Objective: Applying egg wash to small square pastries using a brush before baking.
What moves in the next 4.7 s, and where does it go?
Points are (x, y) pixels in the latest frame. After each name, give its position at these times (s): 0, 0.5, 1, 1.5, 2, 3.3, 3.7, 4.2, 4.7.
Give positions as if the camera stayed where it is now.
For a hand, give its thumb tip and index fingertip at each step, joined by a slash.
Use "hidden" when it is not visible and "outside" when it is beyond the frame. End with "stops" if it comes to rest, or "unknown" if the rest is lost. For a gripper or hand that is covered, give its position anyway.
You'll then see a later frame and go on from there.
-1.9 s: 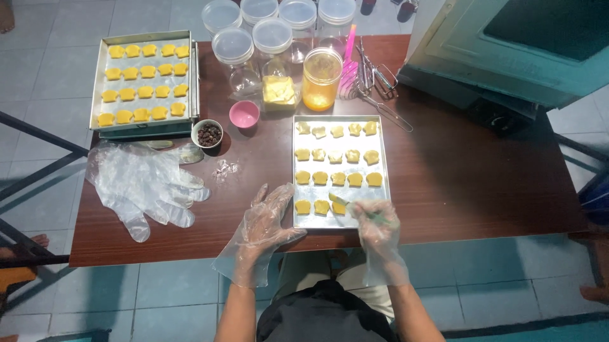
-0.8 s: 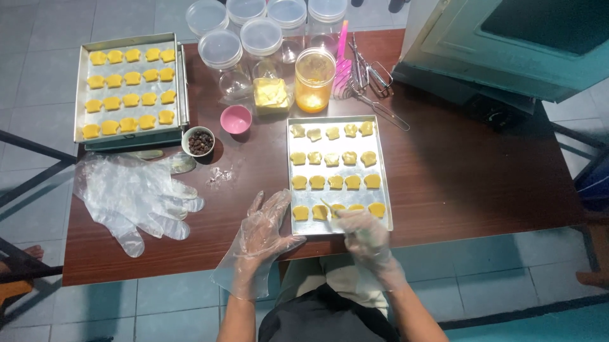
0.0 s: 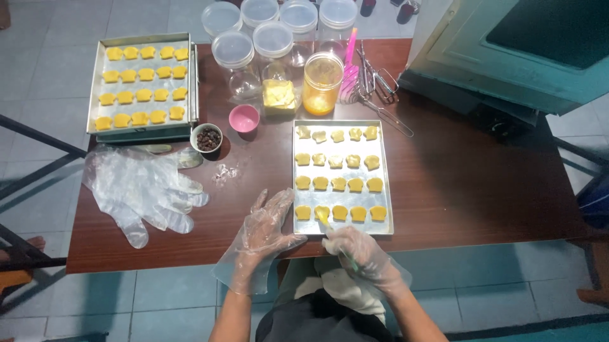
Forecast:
small green-handled pastry brush: (336, 238) (338, 230) (336, 226) (356, 219) (349, 233) (344, 236) (343, 223) (335, 245) (343, 218)
right hand: (344, 238)/(335, 251) (338, 236)/(337, 239) (332, 228)/(330, 231) (350, 211)/(361, 220) (340, 234)/(349, 237) (342, 238)/(347, 244) (339, 221)/(346, 231) (325, 245)/(326, 251) (340, 221)/(340, 227)

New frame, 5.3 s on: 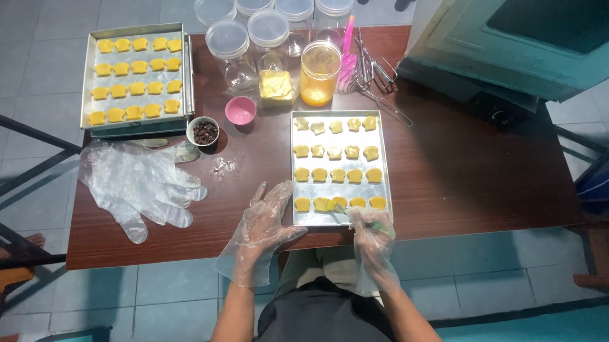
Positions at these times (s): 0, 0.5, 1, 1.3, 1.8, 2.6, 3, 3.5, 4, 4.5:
small green-handled pastry brush: (354, 215) (335, 235) (341, 227) (343, 227) (346, 211) (356, 215) (332, 234) (351, 230) (345, 231) (330, 236)
right hand: (354, 210)/(360, 220) (333, 236)/(328, 240) (341, 223)/(338, 231) (340, 224)/(340, 233) (341, 207)/(351, 215) (353, 209)/(360, 217) (328, 235)/(327, 240) (348, 232)/(350, 236) (344, 229)/(345, 235) (318, 234)/(337, 235)

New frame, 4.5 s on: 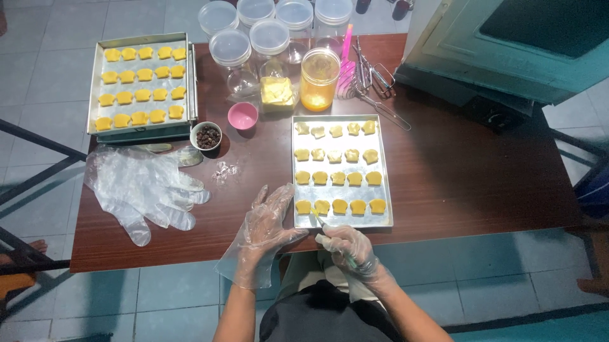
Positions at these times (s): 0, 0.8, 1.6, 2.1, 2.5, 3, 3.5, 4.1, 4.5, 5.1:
small green-handled pastry brush: (331, 237) (344, 213) (358, 207) (347, 212) (347, 208) (340, 217) (342, 239) (338, 226) (349, 213) (352, 216)
right hand: (319, 236)/(337, 236) (338, 213)/(346, 216) (351, 204)/(366, 206) (340, 213)/(345, 216) (342, 212)/(352, 218) (339, 219)/(341, 221) (333, 238)/(328, 239) (338, 224)/(334, 224) (349, 214)/(353, 221) (351, 218)/(359, 221)

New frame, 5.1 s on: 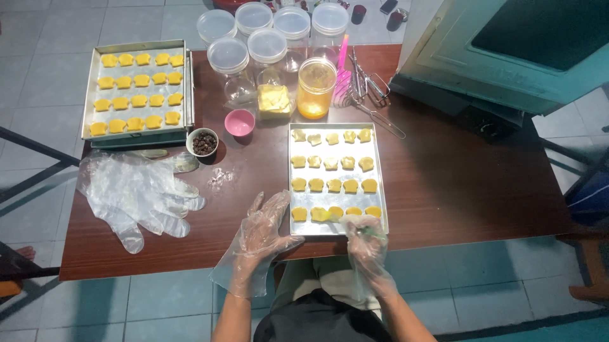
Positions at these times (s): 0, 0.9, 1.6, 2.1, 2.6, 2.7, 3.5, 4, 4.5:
small green-handled pastry brush: (348, 223) (328, 241) (335, 232) (349, 233) (351, 222) (350, 222) (336, 244) (336, 237) (337, 221)
right hand: (348, 226)/(356, 229) (329, 240)/(321, 245) (332, 235)/(330, 238) (346, 235)/(352, 237) (344, 222)/(355, 224) (339, 219)/(351, 222) (337, 248)/(330, 250) (337, 250)/(330, 253) (339, 241)/(340, 228)

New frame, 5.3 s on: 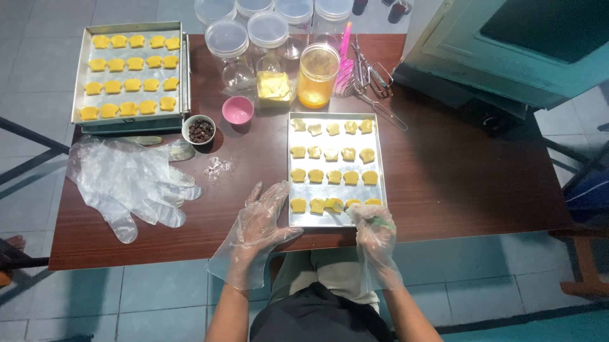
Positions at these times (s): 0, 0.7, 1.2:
right hand: (355, 211)/(362, 212) (361, 201)/(369, 199) (347, 210)/(355, 206)

